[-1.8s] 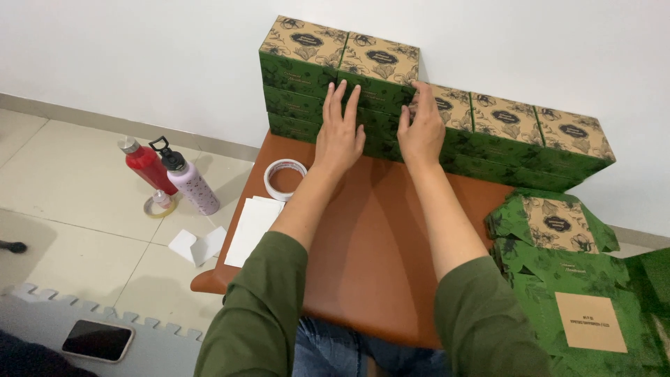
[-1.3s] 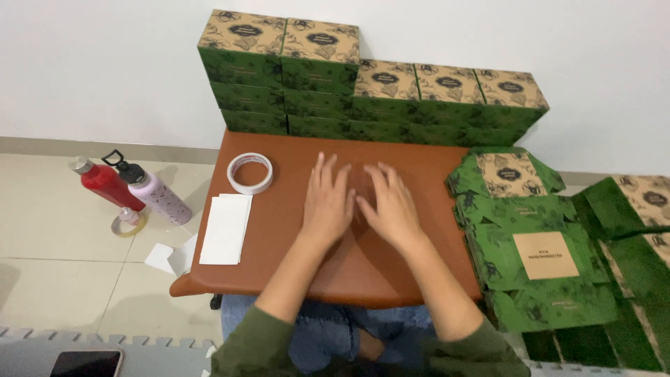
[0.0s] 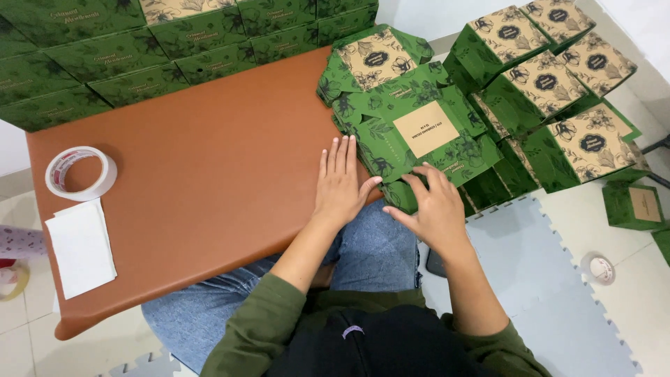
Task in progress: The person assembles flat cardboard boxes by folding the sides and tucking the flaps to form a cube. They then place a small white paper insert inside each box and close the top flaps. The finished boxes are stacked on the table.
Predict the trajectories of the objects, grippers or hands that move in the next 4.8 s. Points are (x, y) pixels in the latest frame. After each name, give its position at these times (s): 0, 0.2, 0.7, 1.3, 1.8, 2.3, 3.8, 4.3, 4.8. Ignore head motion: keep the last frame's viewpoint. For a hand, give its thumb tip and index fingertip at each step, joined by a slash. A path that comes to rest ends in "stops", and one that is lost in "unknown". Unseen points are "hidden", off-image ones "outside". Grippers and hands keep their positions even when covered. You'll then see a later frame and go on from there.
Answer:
green and tan foldable cardboard box blank: (410, 113) (410, 113) (410, 116) (412, 113) (402, 73) (269, 196) (262, 171) (268, 204) (270, 187)
left hand: (383, 181)/(353, 140) (385, 183)/(353, 140) (391, 193)/(352, 140) (392, 194)/(351, 138) (388, 213)/(337, 149) (264, 293)/(250, 272) (233, 242)/(204, 216) (198, 287)/(213, 269) (207, 212)/(177, 202)
right hand: (387, 208)/(404, 180) (393, 209)/(409, 184) (394, 210)/(405, 189) (459, 180)/(448, 165) (491, 134)/(490, 174) (337, 245)/(335, 232) (298, 242)/(296, 189) (352, 229)/(330, 225) (305, 175)/(308, 142)

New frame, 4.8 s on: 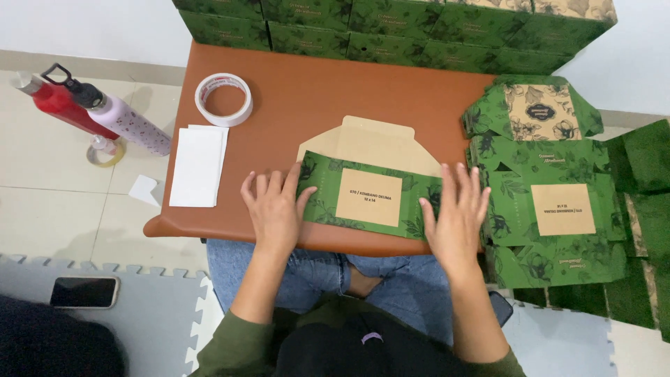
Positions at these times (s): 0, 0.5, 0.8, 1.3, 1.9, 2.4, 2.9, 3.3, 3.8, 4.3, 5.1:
green and tan foldable cardboard box blank: (370, 186) (372, 188) (373, 184) (361, 199) (359, 197) (358, 197) (355, 210) (336, 211) (338, 216) (352, 153) (360, 151)
left hand: (315, 189)/(297, 168) (300, 202)/(292, 180) (303, 177)/(309, 161) (367, 206)/(346, 167) (369, 204)/(349, 166) (405, 228)/(393, 210) (342, 282)/(344, 232) (328, 269)/(329, 235) (319, 268)/(328, 234) (363, 220)/(359, 178) (360, 244)/(363, 237)
right hand: (424, 199)/(444, 169) (317, 208)/(320, 174) (396, 231)/(413, 187) (385, 234)/(433, 185) (370, 176)/(387, 137) (421, 209)/(430, 206) (442, 206)/(447, 175) (369, 241)/(373, 191) (370, 261)/(368, 188) (421, 111)/(423, 110) (424, 239)/(432, 216)

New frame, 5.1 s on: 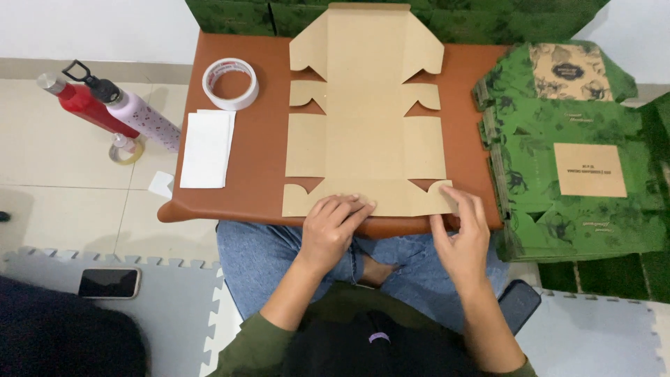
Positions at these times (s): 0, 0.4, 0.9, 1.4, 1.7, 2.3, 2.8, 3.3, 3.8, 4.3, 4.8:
green and tan foldable cardboard box blank: (365, 120) (371, 122) (368, 121) (367, 121) (365, 122) (364, 122) (355, 122) (369, 123) (368, 120) (369, 121) (369, 140)
left hand: (367, 215)/(371, 209) (380, 224)/(373, 202) (393, 202)/(388, 156) (398, 201)/(382, 161) (399, 202)/(383, 161) (400, 200)/(382, 160) (377, 208)/(369, 172) (328, 235)/(309, 203) (347, 207)/(347, 193) (354, 225)/(351, 195) (354, 243)/(342, 217)
right hand: (437, 211)/(444, 185) (418, 225)/(405, 204) (404, 204)/(426, 184) (414, 145)/(401, 125) (393, 138)/(397, 107) (395, 106)/(390, 86) (390, 235)/(392, 202) (386, 232)/(394, 197) (379, 231)/(393, 197) (375, 225)/(363, 202) (392, 237)/(371, 221)

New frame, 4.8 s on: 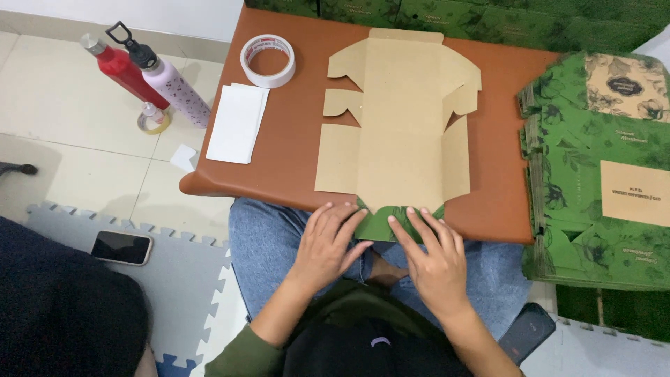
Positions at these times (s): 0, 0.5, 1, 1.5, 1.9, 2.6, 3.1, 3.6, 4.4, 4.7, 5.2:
green and tan foldable cardboard box blank: (401, 136) (403, 137) (404, 137) (404, 137) (403, 134) (409, 140) (412, 134) (416, 136) (413, 155) (395, 154) (392, 151)
left hand: (371, 240)/(363, 213) (380, 241)/(367, 200) (380, 163)/(370, 134) (381, 157)/(376, 116) (377, 105)/(374, 102) (376, 105)/(368, 80) (385, 80)/(387, 58) (388, 78)/(394, 61) (323, 103)/(324, 91) (306, 142)/(318, 110) (384, 190)/(395, 194)
right hand: (411, 240)/(392, 220) (408, 240)/(391, 221) (407, 240)/(392, 222) (408, 240)/(391, 220) (460, 248)/(443, 230) (443, 117)/(448, 92) (446, 84)/(438, 60) (469, 55)/(467, 50) (486, 311)/(503, 241) (479, 250)/(486, 223) (474, 235)/(462, 224)

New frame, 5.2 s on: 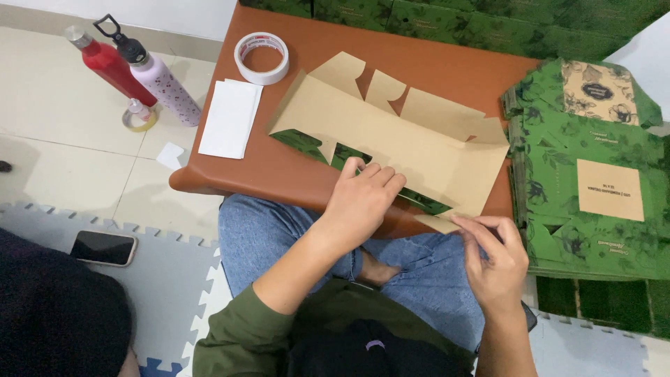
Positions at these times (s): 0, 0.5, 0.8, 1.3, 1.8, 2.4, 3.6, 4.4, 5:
green and tan foldable cardboard box blank: (389, 145) (382, 142) (369, 145) (387, 144) (408, 145) (407, 165) (401, 150) (414, 141) (418, 142)
left hand: (381, 183)/(392, 187) (392, 181)/(397, 181) (399, 183)/(398, 187) (410, 204)/(430, 195) (394, 210)/(402, 214) (370, 251)/(376, 257) (364, 222)/(361, 236) (390, 216)/(384, 218) (379, 201)/(372, 205)
right hand: (468, 225)/(457, 215) (449, 211)/(454, 209) (452, 206)/(444, 208) (453, 223)/(438, 217) (516, 217)/(510, 206) (421, 259)/(408, 235) (402, 219)/(401, 205) (447, 202)/(433, 184) (441, 182)/(431, 181)

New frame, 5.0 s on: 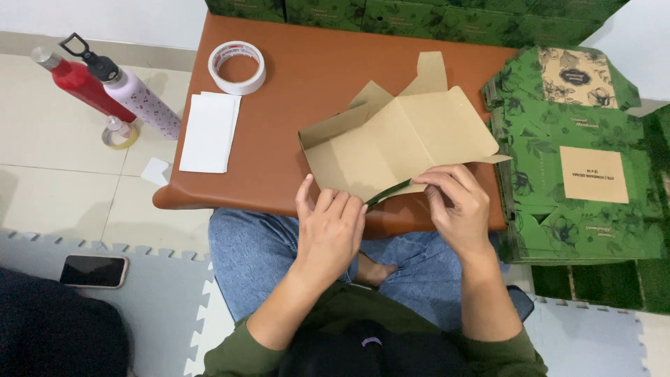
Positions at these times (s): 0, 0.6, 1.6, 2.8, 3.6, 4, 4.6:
green and tan foldable cardboard box blank: (398, 145) (400, 136) (389, 125) (373, 120) stops
small white paper insert: (208, 133) (208, 133) (208, 133) (208, 133) (208, 133) (208, 133) (207, 146)
left hand: (365, 205)/(358, 209) (365, 205)/(358, 209) (351, 217)/(362, 196) (364, 178)/(373, 169) (164, 175)/(156, 156) (166, 173)/(160, 146) (195, 165)/(148, 135)
right hand: (425, 181)/(415, 182) (406, 185)/(395, 187) (380, 214)/(381, 190) (387, 199)/(376, 182) (234, 201)/(223, 184) (202, 171)/(201, 165) (225, 149)/(217, 153)

